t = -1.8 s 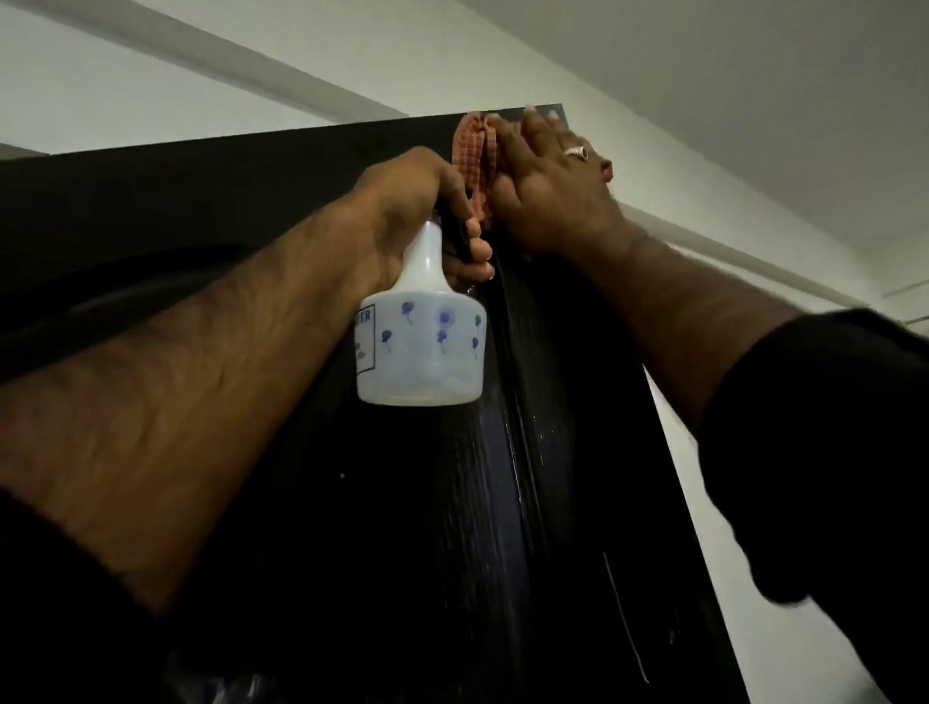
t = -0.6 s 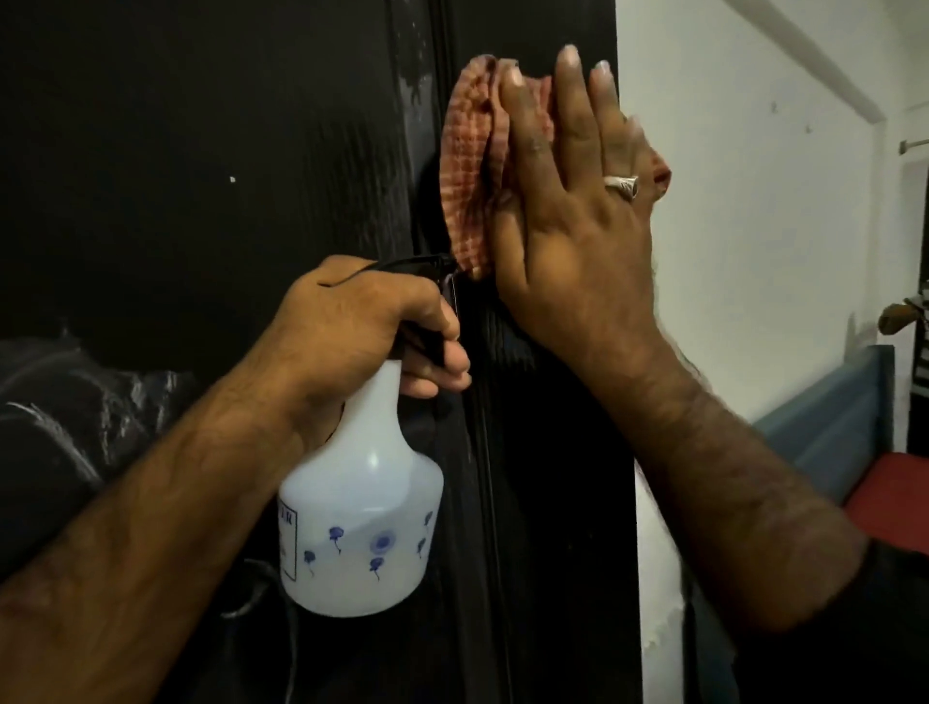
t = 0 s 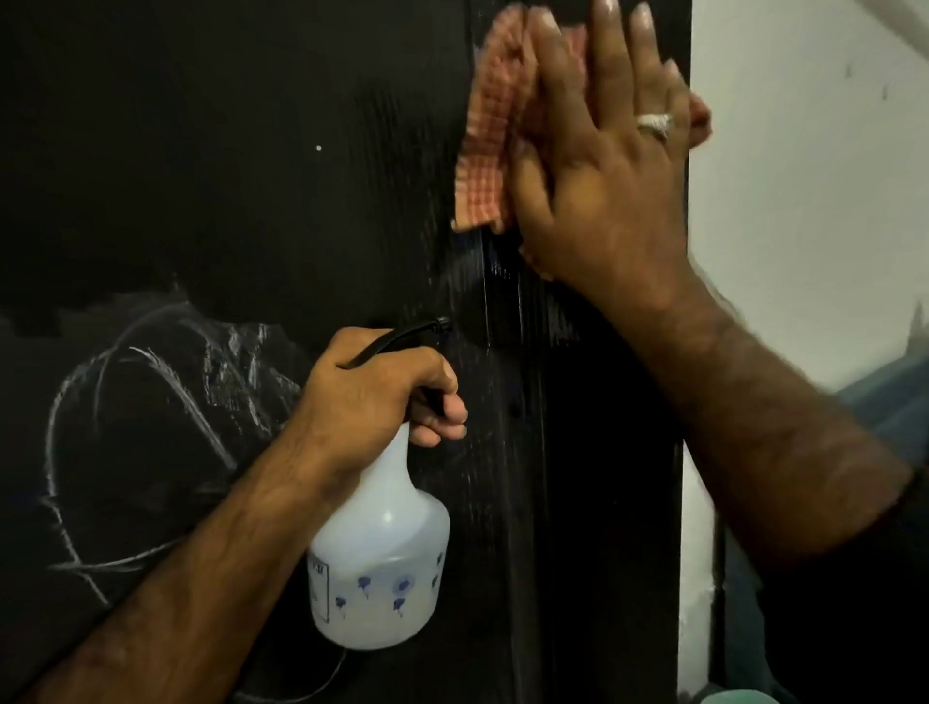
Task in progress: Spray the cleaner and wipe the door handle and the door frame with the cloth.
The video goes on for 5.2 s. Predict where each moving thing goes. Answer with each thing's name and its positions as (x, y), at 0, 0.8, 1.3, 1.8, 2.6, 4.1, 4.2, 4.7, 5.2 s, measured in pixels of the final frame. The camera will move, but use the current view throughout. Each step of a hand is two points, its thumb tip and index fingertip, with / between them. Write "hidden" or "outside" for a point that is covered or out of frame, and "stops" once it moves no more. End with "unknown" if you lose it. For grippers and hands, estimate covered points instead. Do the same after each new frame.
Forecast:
left hand: (439, 373)/(450, 392) (414, 402)/(426, 429) (325, 489)/(331, 512) (77, 580)/(106, 596) outside outside outside outside outside
right hand: (532, 139)/(562, 21) (514, 207)/(531, 103) (443, 445)/(449, 370) (313, 572)/(272, 508) (266, 533)/(213, 470) (55, 458)/outside outside outside outside

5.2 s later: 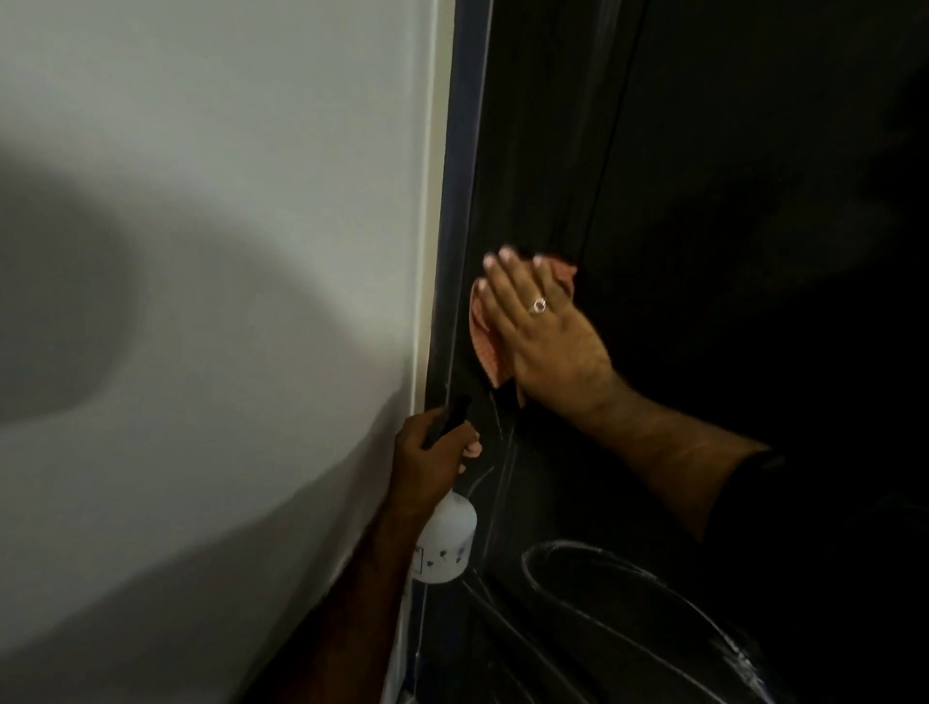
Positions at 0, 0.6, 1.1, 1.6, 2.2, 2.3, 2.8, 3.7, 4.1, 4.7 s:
left hand: (466, 429)/(466, 428) (440, 490)/(450, 489) (441, 550)/(449, 548) (509, 543)/(515, 549) (548, 575)/(549, 589) (547, 588)/(549, 606) (601, 543)/(606, 557) (723, 593)/(723, 608) (837, 612)/(845, 635) outside
right hand: (503, 359)/(493, 270) (469, 303)/(472, 212) (483, 546)/(460, 492) (579, 554)/(560, 489) (598, 481)/(590, 414) (626, 589)/(593, 523) (718, 464)/(730, 391) outside/(849, 678) outside outside

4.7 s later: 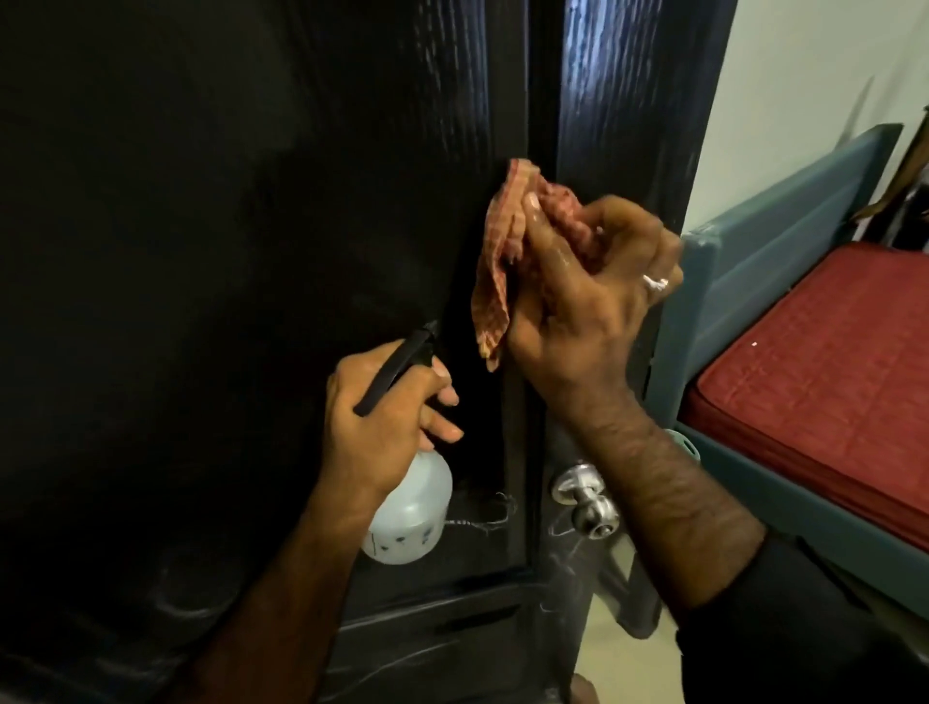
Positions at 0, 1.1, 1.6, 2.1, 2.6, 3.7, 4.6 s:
left hand: (431, 369)/(447, 382) (532, 339)/(545, 357) (574, 289)/(584, 306) (464, 406)/(475, 416) (400, 495)/(412, 504) (403, 562)/(412, 565) (401, 545)/(401, 549)
right hand: (522, 272)/(538, 214) (681, 167)/(679, 142) (640, 259)/(657, 216) (543, 462)/(526, 435) (522, 440)/(522, 416) (495, 489)/(505, 462) (461, 507)/(459, 485)

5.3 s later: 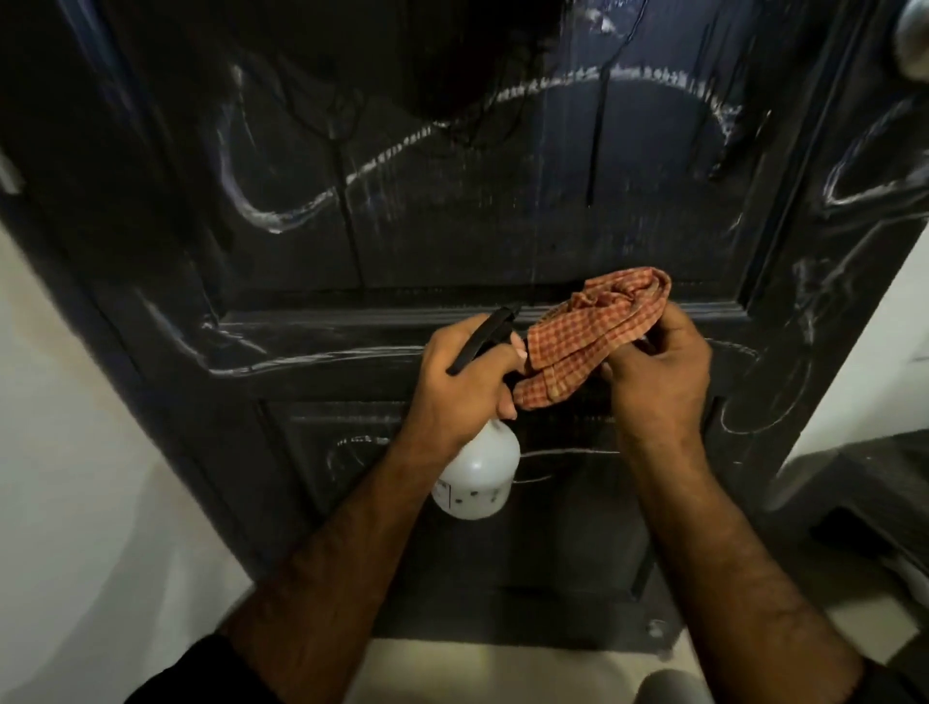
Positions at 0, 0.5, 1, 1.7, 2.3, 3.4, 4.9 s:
left hand: (511, 350)/(518, 356) (499, 296)/(510, 317) (491, 250)/(505, 270) (419, 175)/(443, 184) (380, 163)/(398, 176) (195, 214)/(219, 222) (166, 322)/(184, 336)
right hand: (597, 326)/(609, 304) (638, 259)/(673, 225) (590, 264)/(620, 190) (576, 38)/outside (488, 55)/outside (268, 193)/(244, 109) (238, 147)/(218, 55)

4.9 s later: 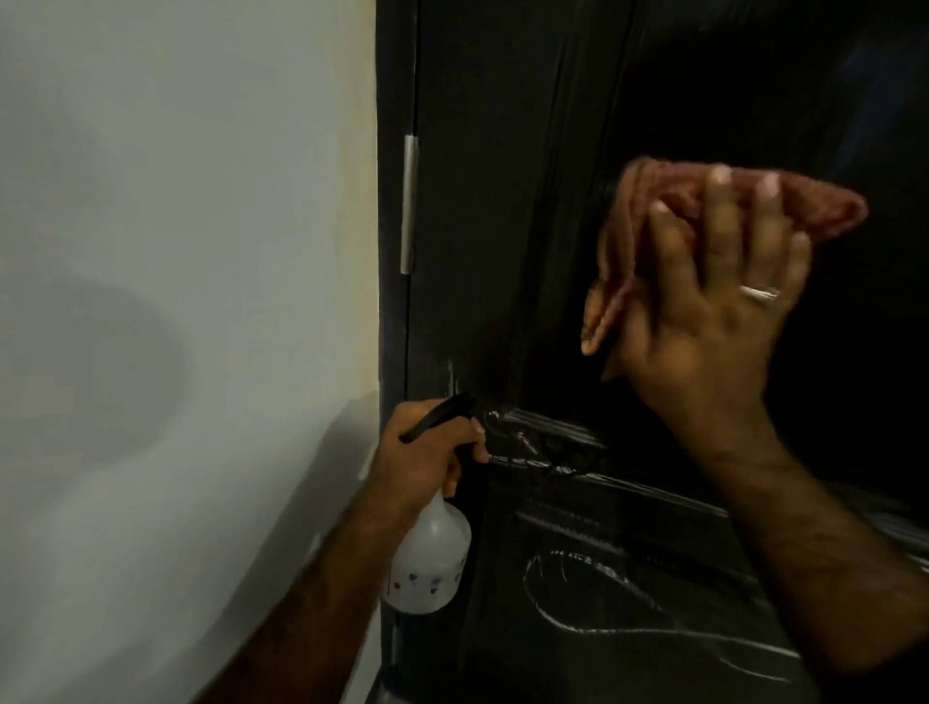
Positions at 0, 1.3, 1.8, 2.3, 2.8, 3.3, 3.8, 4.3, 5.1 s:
left hand: (466, 421)/(474, 439) (381, 480)/(391, 487) (393, 483)/(402, 489) (463, 508)/(469, 519) (592, 614)/(583, 621) outside (747, 665)/(724, 664) (501, 497)/(511, 507) (794, 577)/(799, 595)
right hand: (617, 292)/(654, 211) (443, 432)/(413, 383) (445, 379)/(439, 300) (664, 570)/(701, 501) (665, 609)/(666, 563) outside outside (611, 517)/(621, 496) outside

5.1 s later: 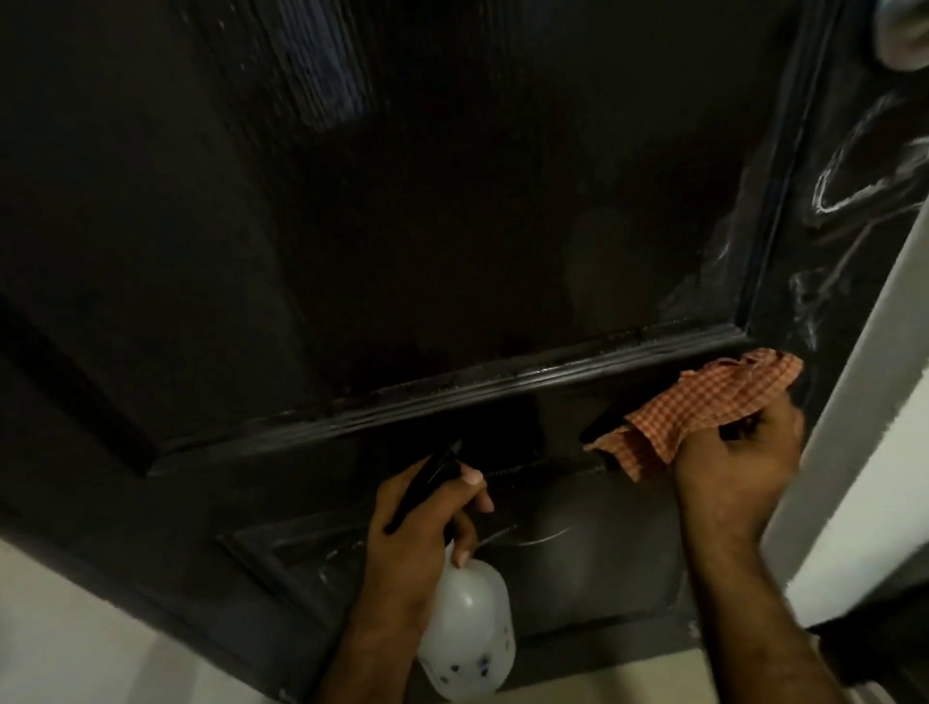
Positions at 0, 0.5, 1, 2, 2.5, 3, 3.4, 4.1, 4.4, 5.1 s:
left hand: (473, 475)/(480, 491) (195, 535)/(211, 542) (259, 499)/(258, 514) (232, 522)/(248, 528) (605, 416)/(590, 438) (573, 387)/(581, 410) (597, 363)/(611, 386) (650, 324)/(657, 343) (664, 313)/(679, 333) (654, 299)/(665, 325)
right hand: (703, 389)/(725, 374) (289, 475)/(290, 444) (487, 426)/(487, 393) (289, 478)/(294, 444) (776, 370)/(774, 356) (665, 377)/(693, 336) (654, 296)/(699, 233) (788, 253)/(827, 242) (717, 275)/(790, 198) (755, 254)/(797, 191)

